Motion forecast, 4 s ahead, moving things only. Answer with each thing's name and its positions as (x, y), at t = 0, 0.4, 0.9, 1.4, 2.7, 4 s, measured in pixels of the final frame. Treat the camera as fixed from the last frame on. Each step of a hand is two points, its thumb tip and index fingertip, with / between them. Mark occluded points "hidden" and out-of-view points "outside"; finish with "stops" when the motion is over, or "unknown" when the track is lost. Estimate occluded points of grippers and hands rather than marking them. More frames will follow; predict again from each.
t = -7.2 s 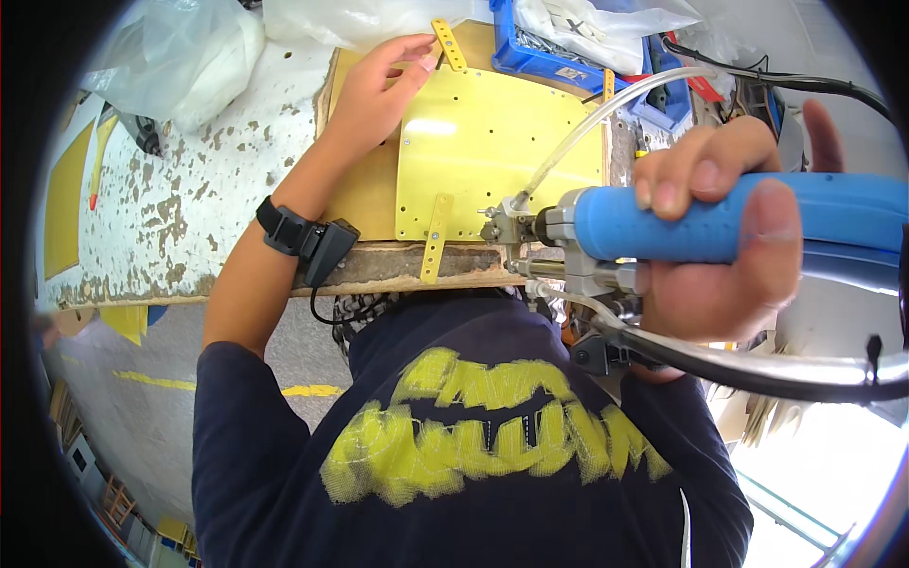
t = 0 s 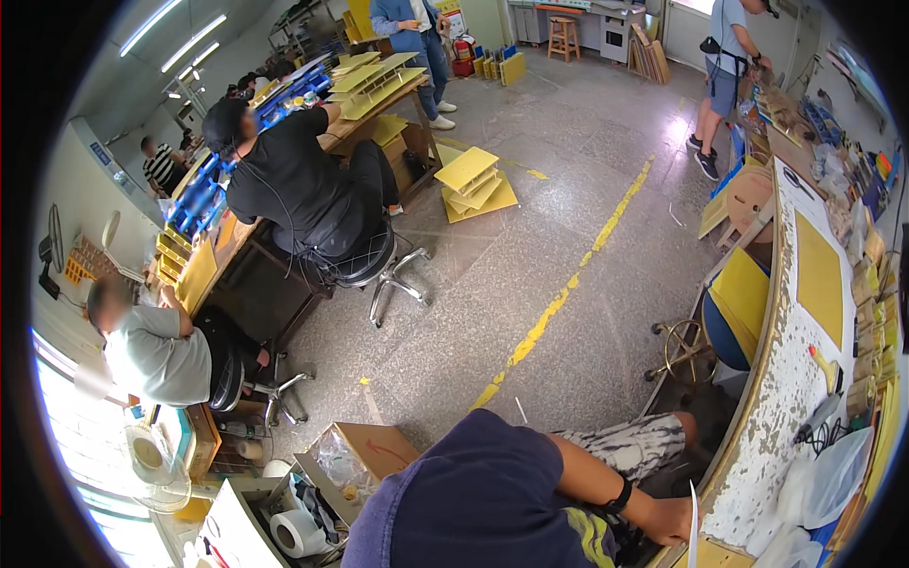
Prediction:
left hand: (678, 546)/(679, 543) (677, 544)/(678, 545) (689, 522)/(694, 523) outside stops

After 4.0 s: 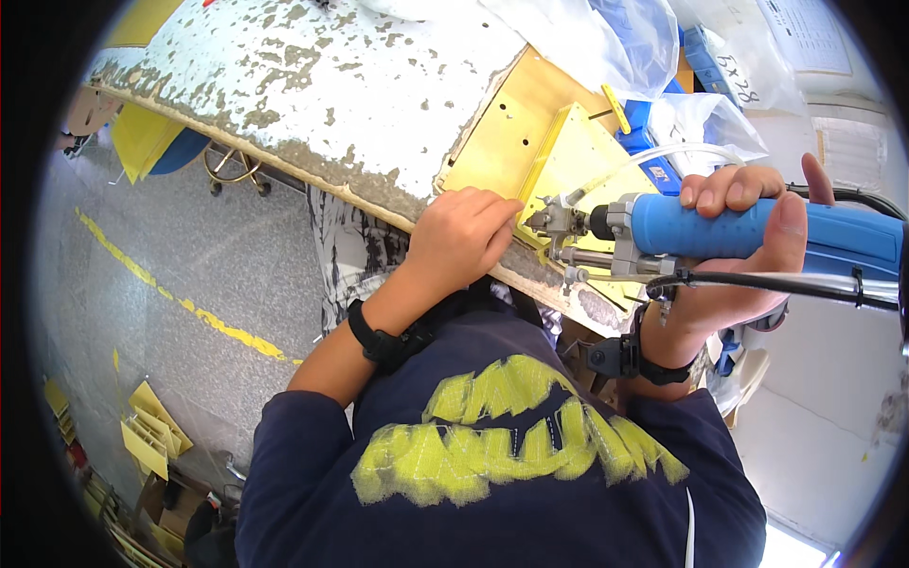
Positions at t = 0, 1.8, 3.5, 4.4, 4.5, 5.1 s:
blue electric screwdriver: (696, 230) (699, 233) (781, 378) hidden hidden hidden
yellow perforated strip: (528, 237) (531, 243) (576, 247) stops
left hand: (507, 222)/(516, 207) (547, 281)/(546, 196) (511, 355)/(516, 346) (452, 435)/(467, 432) (453, 435)/(467, 432) (387, 417)/(422, 396)
right hand: (791, 205)/(801, 149) (788, 198)/(799, 156) (762, 461)/(772, 448) (410, 492)/(407, 486) (416, 496)/(414, 491) (478, 500)/(489, 501)

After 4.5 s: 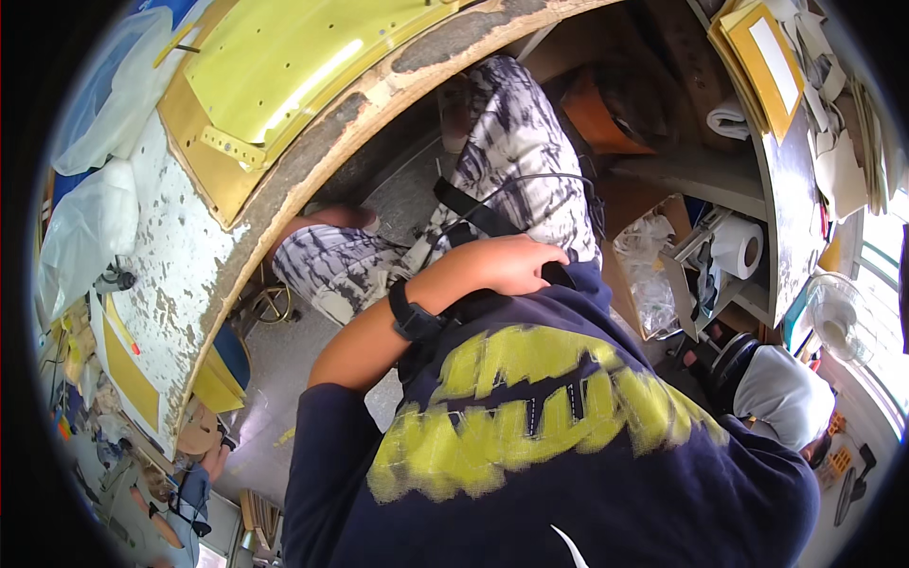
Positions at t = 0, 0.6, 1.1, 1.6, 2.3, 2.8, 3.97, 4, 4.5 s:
left hand: (547, 286)/(566, 264) (454, 344)/(464, 295) (387, 252)/(388, 213) (508, 287)/(509, 238) (519, 295)/(522, 248) (470, 286)/(476, 255) (551, 242)/(553, 211) (553, 243)/(554, 213) (528, 273)/(510, 239)
right hand: (604, 350)/(602, 345) (638, 325)/(656, 314) (465, 321)/(469, 296) (620, 253)/(612, 248) (594, 261)/(587, 248) (600, 257)/(586, 245) (634, 273)/(637, 262) (634, 272)/(637, 259) (548, 268)/(556, 252)

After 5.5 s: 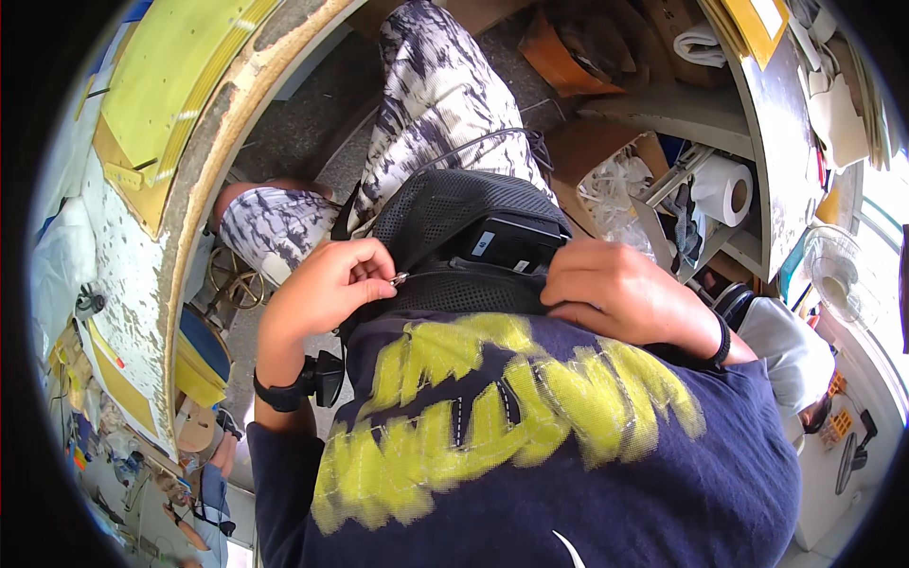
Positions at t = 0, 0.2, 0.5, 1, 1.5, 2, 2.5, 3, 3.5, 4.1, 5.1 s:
black electronic device: (511, 246) (511, 246) (511, 246) (511, 246) (510, 237) (504, 232) (506, 224) (509, 241) (505, 227) (505, 236) (487, 265)
left hand: (392, 289)/(385, 281) (360, 306)/(353, 300) (425, 242)/(423, 201) (464, 210)/(470, 198) (472, 205)/(475, 194) (465, 198)/(468, 188) (460, 185)/(461, 173) (465, 188)/(466, 176) (473, 189)/(474, 177) (472, 286)/(465, 272) (426, 185)/(426, 174)
right hand: (557, 314)/(556, 295) (565, 327)/(558, 315) (564, 295)/(550, 286) (570, 319)/(538, 298) (561, 272)/(525, 255) (559, 264)/(523, 251) (557, 252)/(540, 217) (561, 289)/(534, 261) (560, 253)/(539, 223) (545, 249)/(538, 205) (527, 304)/(506, 250)

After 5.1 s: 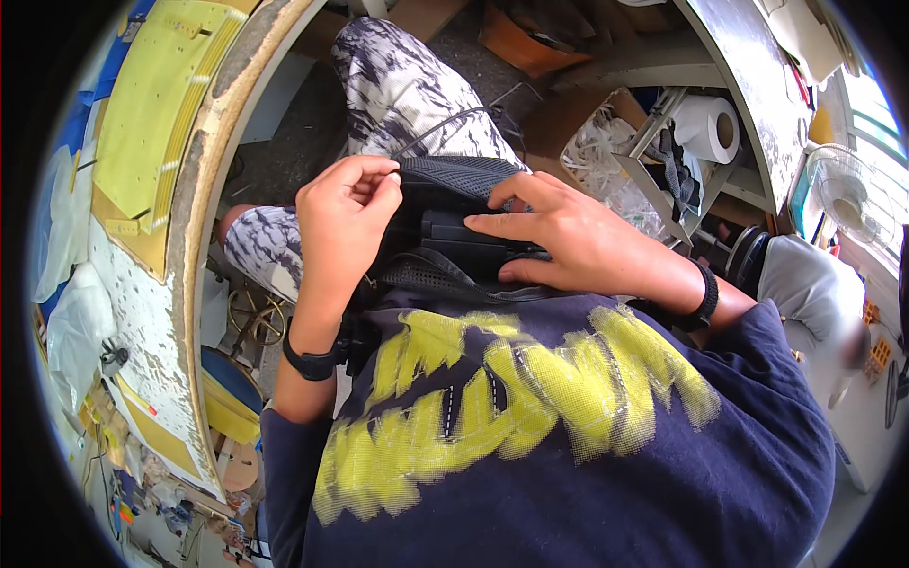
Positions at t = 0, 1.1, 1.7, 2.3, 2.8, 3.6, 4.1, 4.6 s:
black electronic device: (466, 241) (486, 232) (483, 233) (473, 208) (487, 216) stops
left hand: (392, 178)/(391, 168) (415, 195)/(413, 185) (447, 187)/(442, 170) (469, 170)/(463, 166) (479, 184)/(470, 181) (475, 188)/(472, 179) (361, 258)/(356, 246) (379, 300)/(371, 281)
right hand: (512, 271)/(478, 221) (553, 224)/(533, 190) (532, 264)/(505, 201) (506, 241)/(486, 193) (537, 207)/(536, 189) (566, 184)/(561, 170) (524, 179)/(509, 161) (422, 180)/(411, 175)

